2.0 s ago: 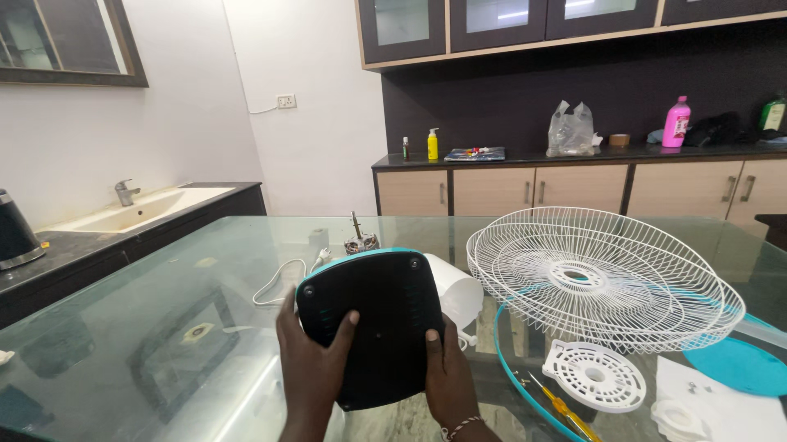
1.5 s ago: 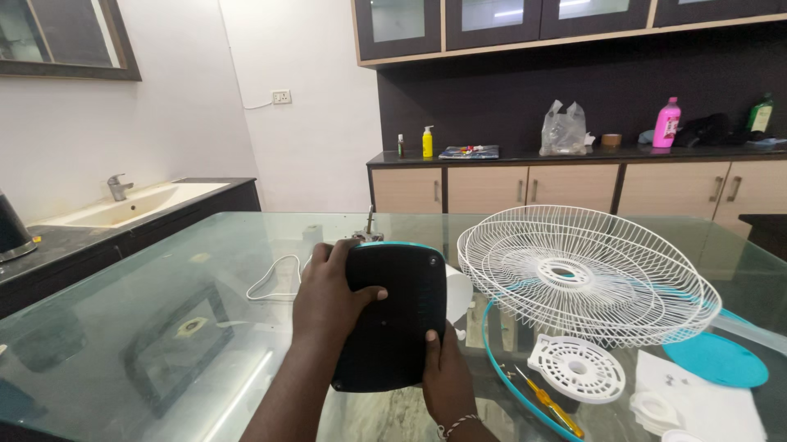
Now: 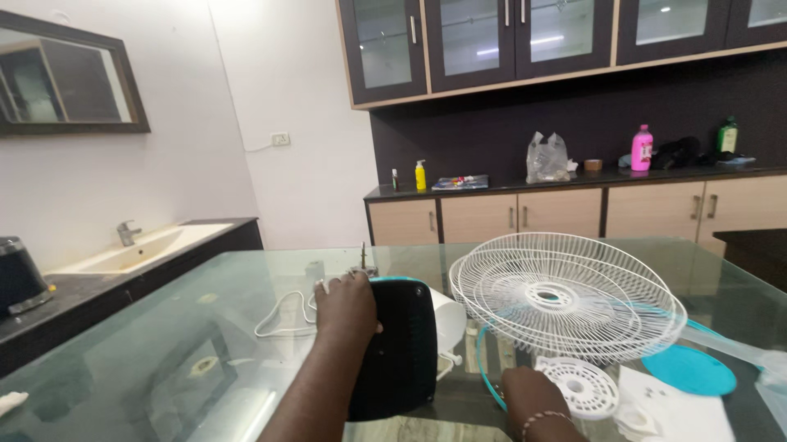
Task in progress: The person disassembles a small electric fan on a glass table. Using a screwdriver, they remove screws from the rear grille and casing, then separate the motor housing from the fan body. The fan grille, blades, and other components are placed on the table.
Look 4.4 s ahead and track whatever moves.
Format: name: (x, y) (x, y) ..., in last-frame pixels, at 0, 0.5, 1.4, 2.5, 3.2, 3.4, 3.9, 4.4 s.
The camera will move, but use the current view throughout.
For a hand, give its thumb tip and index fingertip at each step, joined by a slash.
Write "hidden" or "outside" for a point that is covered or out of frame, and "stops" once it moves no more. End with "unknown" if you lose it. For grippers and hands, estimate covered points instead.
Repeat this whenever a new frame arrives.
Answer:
left hand: (377, 326)/(358, 280) (395, 324)/(375, 282) (410, 307)/(393, 278) (409, 306)/(394, 281) (410, 309)/(390, 279) stops
right hand: (515, 404)/(513, 396) (480, 362)/(475, 342) (420, 314)/(418, 302) (420, 308)/(416, 309) (429, 311)/(431, 306) (423, 309)/(416, 322) (419, 312)/(417, 315) (418, 310)/(419, 325)

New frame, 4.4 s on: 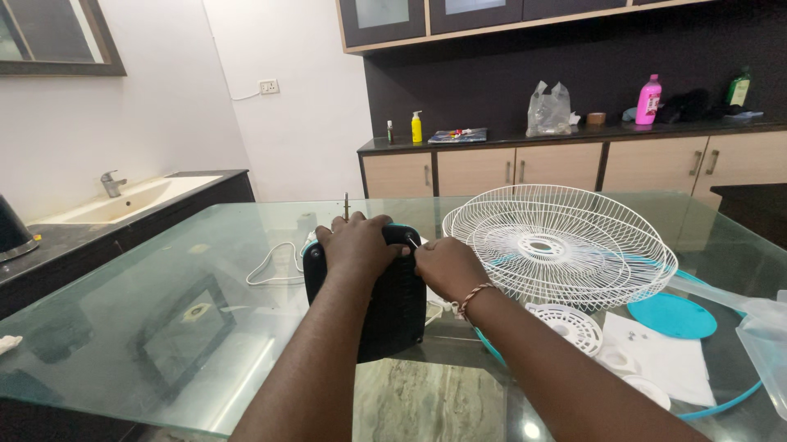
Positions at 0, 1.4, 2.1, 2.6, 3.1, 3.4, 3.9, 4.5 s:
yellow screwdriver: (419, 248) (420, 245) (421, 254) (427, 269) (415, 250) (422, 254) (427, 269) (419, 262)
right hand: (417, 257)/(417, 272) (417, 253)/(424, 256) (417, 266)/(409, 240) (417, 252)/(419, 255) (421, 253)/(416, 246) (422, 258)/(419, 247) (421, 252)/(406, 258) (403, 265)/(405, 256)

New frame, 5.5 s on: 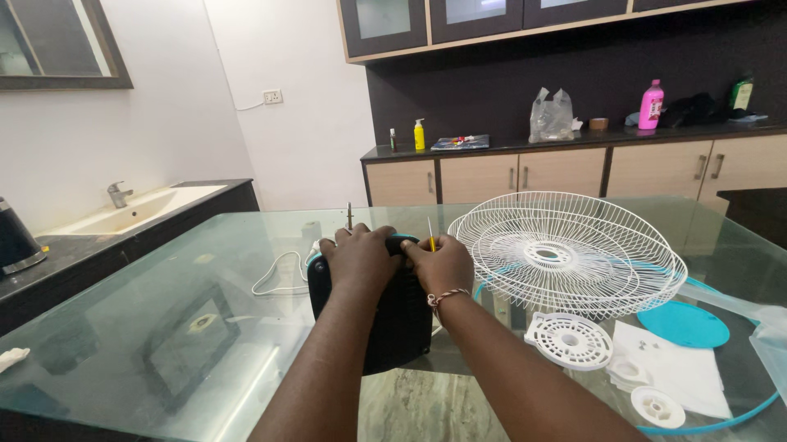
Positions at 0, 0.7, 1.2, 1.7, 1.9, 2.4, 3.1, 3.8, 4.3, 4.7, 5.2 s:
yellow screwdriver: (433, 244) (418, 243) (423, 243) (421, 246) (426, 245) (443, 288) (480, 338) (473, 345) (523, 341) (517, 299) (390, 252)
left hand: (398, 262)/(390, 234) (391, 257)/(390, 233) (400, 258)/(391, 231) (394, 257)/(393, 233) (401, 262)/(391, 233) (411, 266)/(391, 234) (413, 265)/(392, 234) (413, 266)/(391, 236) (414, 266)/(393, 236) (413, 266)/(391, 234) (380, 262)/(378, 238)
right hand: (403, 246)/(416, 256) (402, 252)/(422, 247) (406, 248)/(424, 243) (406, 252)/(423, 244) (404, 253)/(421, 250) (426, 294)/(435, 295) (466, 345)/(473, 350) (469, 355)/(478, 354) (515, 356)/(523, 353) (504, 305)/(515, 321) (377, 237)/(392, 230)

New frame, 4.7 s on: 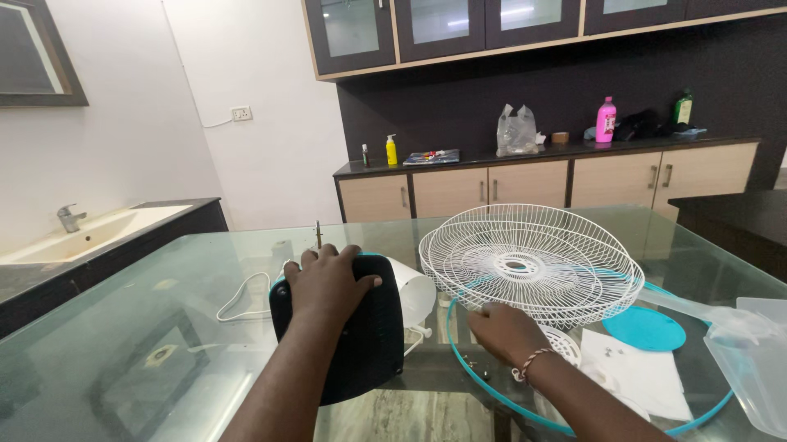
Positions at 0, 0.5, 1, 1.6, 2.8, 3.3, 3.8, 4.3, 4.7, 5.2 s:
fan body with black base: (348, 327) (348, 327) (347, 329) (352, 318) (314, 302) (324, 253) (324, 274) (340, 316) (337, 322) (317, 343)
yellow screwdriver: (482, 313) (352, 272) (337, 288) (339, 293) (263, 399) (226, 298) (220, 298) (250, 296) (238, 310) (225, 329)
left hand: (377, 285)/(355, 253) (343, 282)/(342, 257) (327, 280)/(298, 247) (343, 299)/(334, 302) (250, 383)/(262, 362) (239, 290)/(246, 272) (235, 291)/(241, 276) (267, 289)/(271, 273) (255, 304)/(261, 291) (230, 341)/(215, 330)
right hand: (470, 320)/(481, 335) (337, 258)/(354, 250) (325, 263)/(333, 263) (321, 276)/(346, 269) (295, 249)/(341, 242) (359, 197)/(391, 218) (370, 226)/(389, 239) (298, 257)/(312, 230) (294, 284)/(301, 258) (271, 301)/(271, 272)

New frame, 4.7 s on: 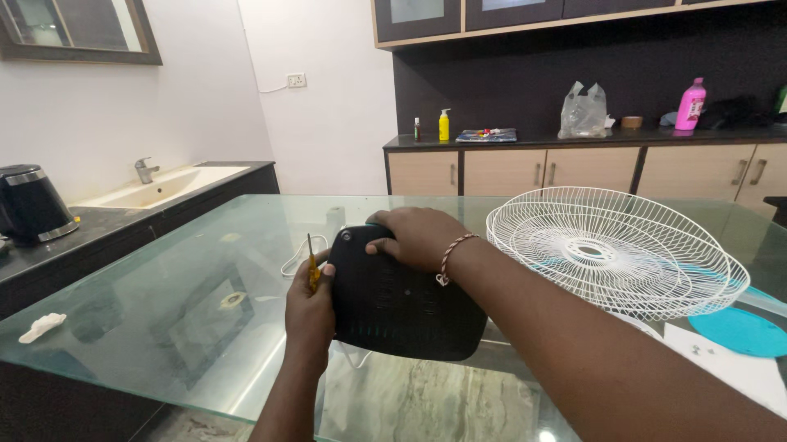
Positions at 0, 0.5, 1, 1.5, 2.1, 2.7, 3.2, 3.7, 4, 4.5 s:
fan body with black base: (406, 292) (385, 310) (384, 303) (383, 294) stops
yellow screwdriver: (312, 270) (304, 286) (307, 280) (318, 251) (325, 236) (334, 229) (320, 239) (331, 230) stops
left hand: (329, 266)/(333, 254) (309, 298)/(294, 286) (310, 284)/(307, 273) (315, 265)/(312, 259) (320, 254)/(316, 242) (332, 227)/(322, 245) (310, 225)/(323, 241) (334, 237)/(321, 243) (335, 232)/(322, 255) (331, 236)/(319, 231)
right hand: (370, 250)/(374, 226) (346, 264)/(344, 237) (347, 257)/(348, 231) (352, 243)/(351, 219) (358, 235)/(357, 212) (361, 236)/(364, 211) stops

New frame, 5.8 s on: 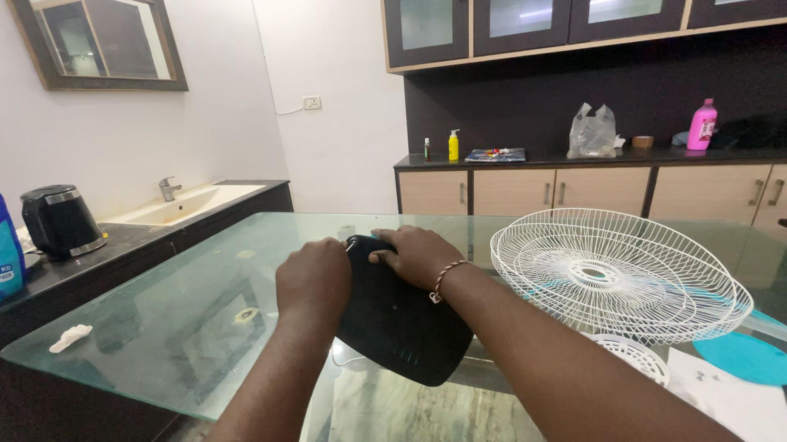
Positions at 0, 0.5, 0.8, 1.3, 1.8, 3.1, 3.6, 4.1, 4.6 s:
fan body with black base: (396, 308) (396, 308) (396, 309) (394, 311) (396, 311) (399, 311) (398, 313) (399, 322) (399, 326)
yellow screwdriver: (348, 247) (345, 247) (346, 245) (346, 248) (346, 251) hidden (343, 254) (348, 257) (335, 266)
left hand: (340, 251)/(336, 267) (333, 254)/(329, 262) (327, 261)/(331, 268) (333, 256)/(332, 254) (337, 262)/(333, 263) (332, 263)/(337, 272) (360, 264)/(335, 251) (353, 265)/(343, 267) (352, 270)/(332, 279)
right hand: (373, 255)/(377, 231) (370, 258)/(376, 234) (371, 257)/(375, 234) (369, 262)/(371, 237) (369, 264)/(371, 239) (370, 264)/(373, 238) (372, 267)/(370, 241) (368, 277)/(368, 251) (366, 287)/(362, 259)

